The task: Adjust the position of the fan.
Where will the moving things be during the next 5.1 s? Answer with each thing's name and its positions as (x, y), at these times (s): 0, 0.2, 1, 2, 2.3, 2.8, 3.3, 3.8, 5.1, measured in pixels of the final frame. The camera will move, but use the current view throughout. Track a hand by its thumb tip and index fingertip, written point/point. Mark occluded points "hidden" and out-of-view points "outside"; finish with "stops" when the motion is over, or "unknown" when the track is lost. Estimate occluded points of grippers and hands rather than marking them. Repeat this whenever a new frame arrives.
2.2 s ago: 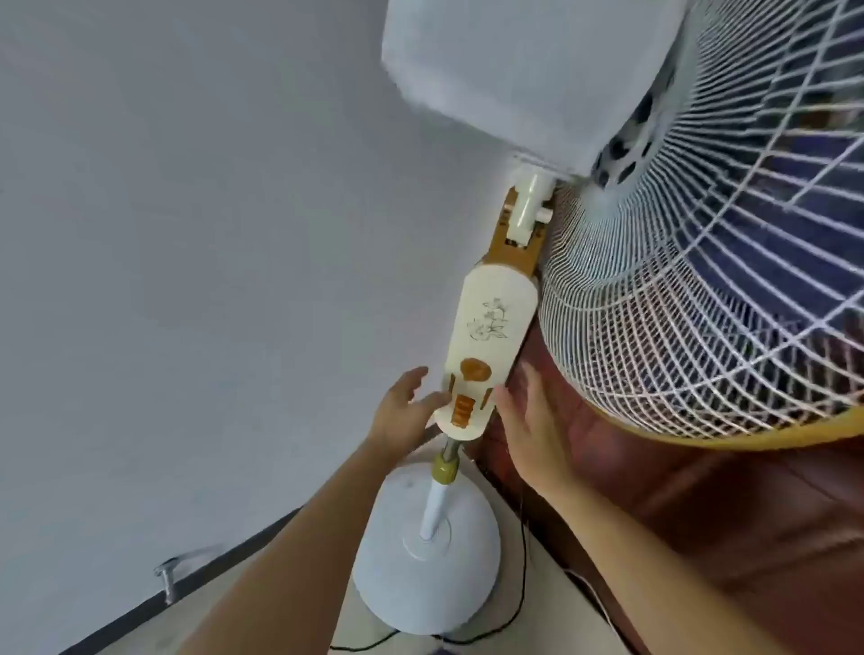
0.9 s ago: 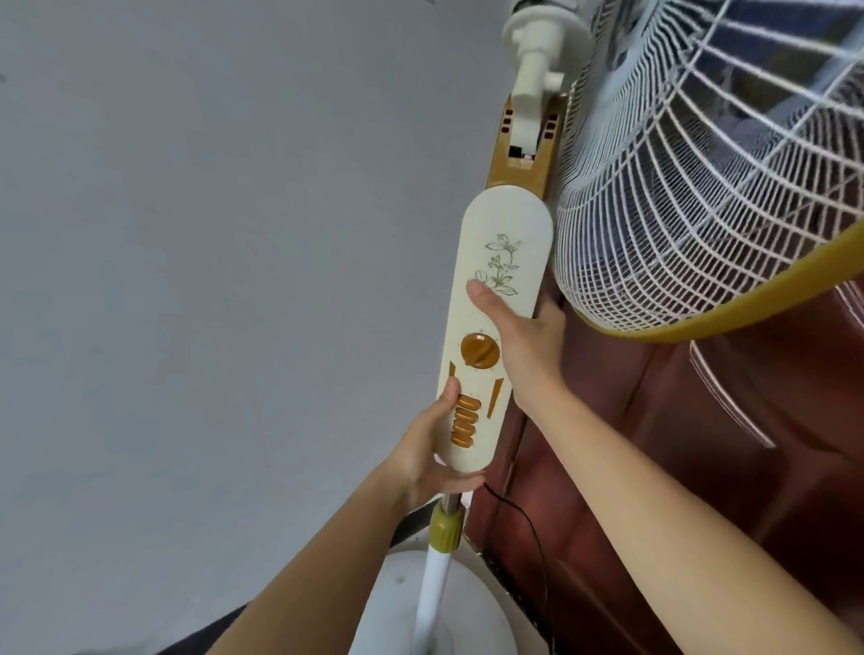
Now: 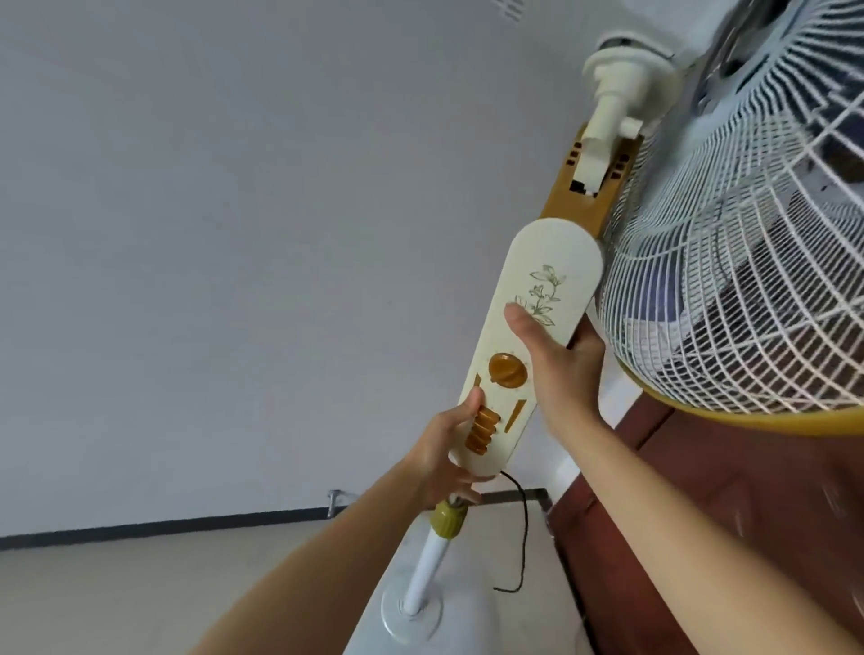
white and yellow pedestal fan: (527, 335) (453, 302) outside hidden hidden hidden hidden hidden outside
black power cord: (525, 540) (492, 565) outside outside hidden hidden hidden hidden outside
left hand: (484, 393)/(487, 420) (413, 376)/(416, 407) outside unknown
right hand: (507, 315)/(531, 289) (426, 280)/(456, 251) outside unknown

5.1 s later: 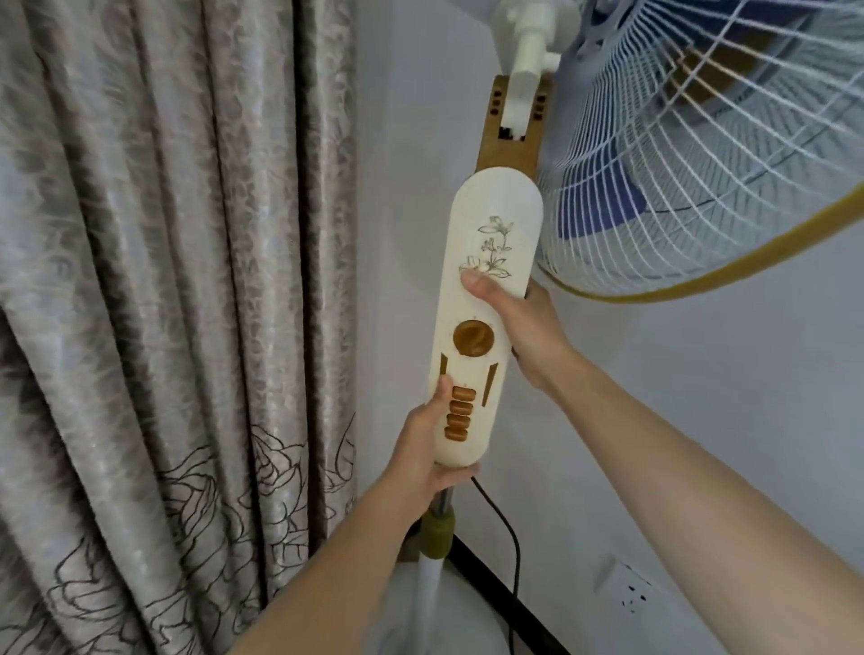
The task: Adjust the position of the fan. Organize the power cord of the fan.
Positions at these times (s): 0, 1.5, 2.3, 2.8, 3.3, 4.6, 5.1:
white and yellow pedestal fan: (482, 297) (499, 321) (493, 327) (492, 331) (487, 341) stops
black power cord: (517, 560) (578, 524) (588, 552) (605, 593) (597, 622) (756, 525) (707, 487)
left hand: (455, 380)/(468, 398) (500, 445)/(459, 370) (490, 446)/(455, 386) (494, 442)/(430, 421) (507, 471)/(501, 464) (589, 446)/(594, 440) (539, 443)/(534, 460)
right hand: (461, 279)/(462, 267) (459, 309)/(457, 274) (441, 310)/(444, 269) (524, 369)/(511, 363) (527, 481)/(520, 497) (669, 435)/(657, 443) (627, 420)/(626, 421)

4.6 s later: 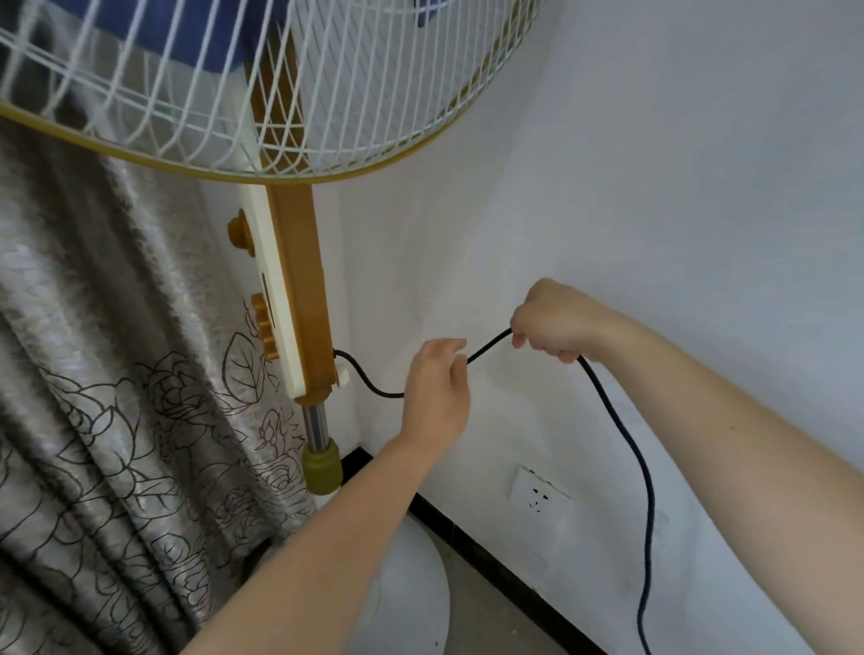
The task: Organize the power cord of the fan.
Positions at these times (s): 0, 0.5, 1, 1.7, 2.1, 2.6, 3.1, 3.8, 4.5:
black power cord: (607, 405) (571, 377) (531, 339) (420, 302) (423, 308) (421, 320) (411, 326) (411, 286) (415, 291)
left hand: (459, 353)/(469, 348) (426, 362)/(422, 381) (407, 364)/(411, 380) (420, 340)/(409, 332) (412, 338)/(409, 333) (407, 338)/(410, 339) (403, 336)/(410, 344) (411, 335)/(415, 336) (417, 319)/(421, 315)
right hand: (529, 328)/(520, 340) (493, 320)/(486, 320) (447, 294)/(453, 299) (434, 288)/(445, 297) (438, 305)/(442, 316) (435, 319)/(438, 331) (420, 325)/(440, 318) (433, 269)/(432, 271) (428, 271)/(439, 279)

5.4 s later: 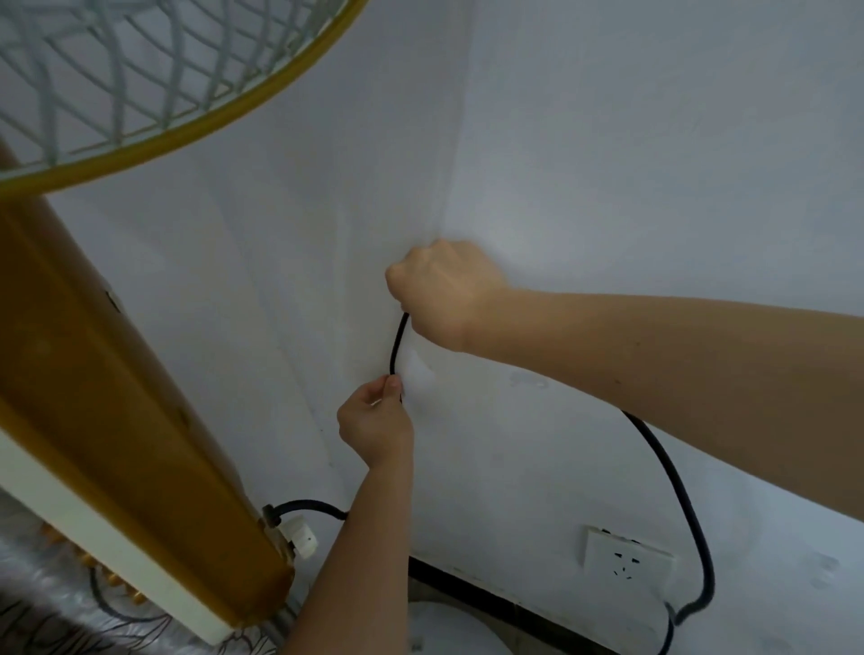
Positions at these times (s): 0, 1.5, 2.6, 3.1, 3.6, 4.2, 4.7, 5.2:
black power cord: (401, 331) (508, 351) (542, 399) (538, 397) (534, 392) (532, 382) (545, 373) (566, 385)
left hand: (391, 378)/(393, 377) (450, 356)/(447, 366) (505, 391)/(508, 396) (513, 369)/(510, 393) (517, 376)/(518, 391) (527, 381)/(515, 392) (525, 380)/(519, 388) (515, 375)/(516, 393)
right hand: (424, 280)/(419, 291) (557, 338)/(564, 364) (587, 395)/(549, 394) (583, 398)/(596, 405) (564, 369)/(581, 364) (548, 336)/(553, 339) (570, 337)/(575, 331) (622, 375)/(622, 377)

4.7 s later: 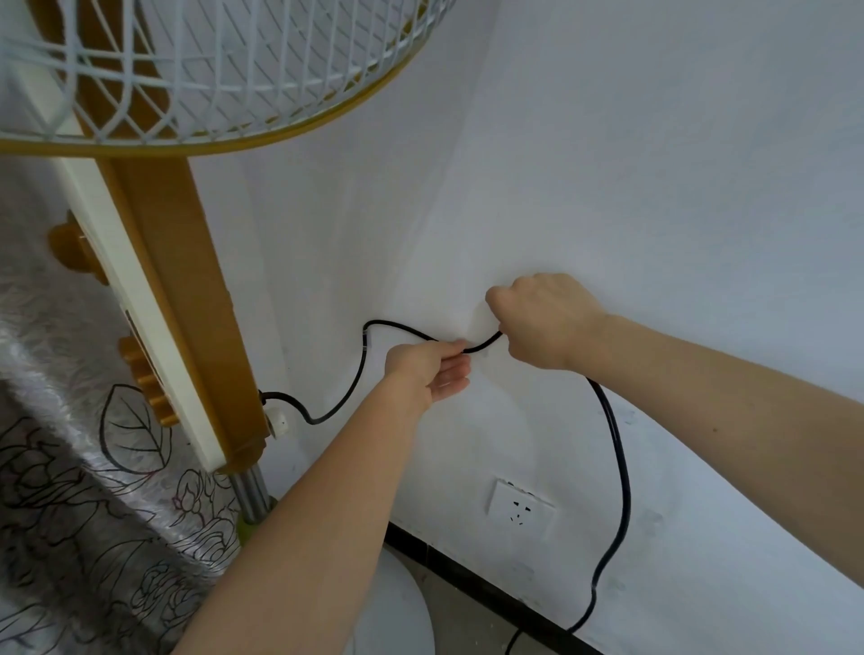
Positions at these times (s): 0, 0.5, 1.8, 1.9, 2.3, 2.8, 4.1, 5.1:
black power cord: (486, 343) (501, 356) (537, 379) (538, 379) (561, 388) (567, 398) (617, 413) (615, 419)
left hand: (471, 347)/(464, 353) (463, 343)/(462, 357) (482, 351)/(487, 370) (497, 353)/(497, 370) (534, 377)/(527, 382) (535, 375)/(535, 387) (587, 395)/(586, 404) (587, 402)/(584, 417)
right hand: (510, 319)/(513, 313) (542, 356)/(541, 356) (575, 385)/(545, 372) (578, 384)/(551, 382) (595, 395)/(564, 384) (612, 407)/(573, 396) (659, 432)/(672, 447) (668, 415)/(663, 417)

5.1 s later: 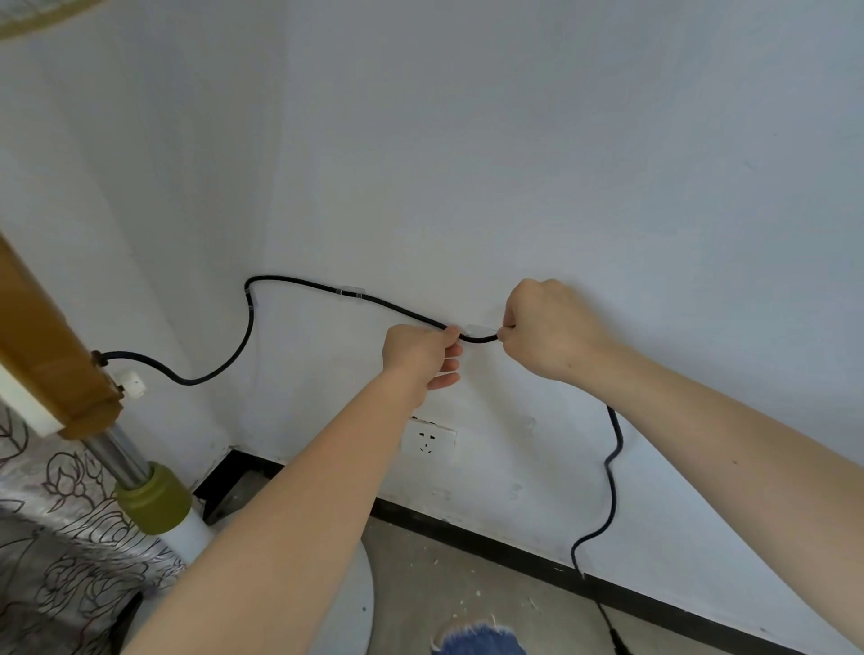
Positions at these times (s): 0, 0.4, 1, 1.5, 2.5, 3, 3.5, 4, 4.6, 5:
black power cord: (479, 339) (476, 337) (481, 327) (490, 337) (519, 354) (523, 355) (534, 367) (538, 383) (530, 377) (549, 420)
left hand: (458, 329)/(456, 342) (460, 326)/(465, 341) (473, 330)/(468, 334) (470, 322)/(467, 337) (492, 333)/(492, 348) (497, 331)/(499, 354) (522, 340)/(516, 361) (520, 342)/(512, 360) (537, 390)/(536, 407) (537, 391)/(541, 403)
right hand: (519, 327)/(517, 331) (506, 323)/(511, 317) (514, 300)/(502, 293) (526, 335)/(502, 331) (547, 366)/(566, 401) (544, 370)/(566, 428) (550, 373)/(563, 426) (567, 411)/(574, 444) (555, 415)/(545, 443) (565, 450)/(559, 473)

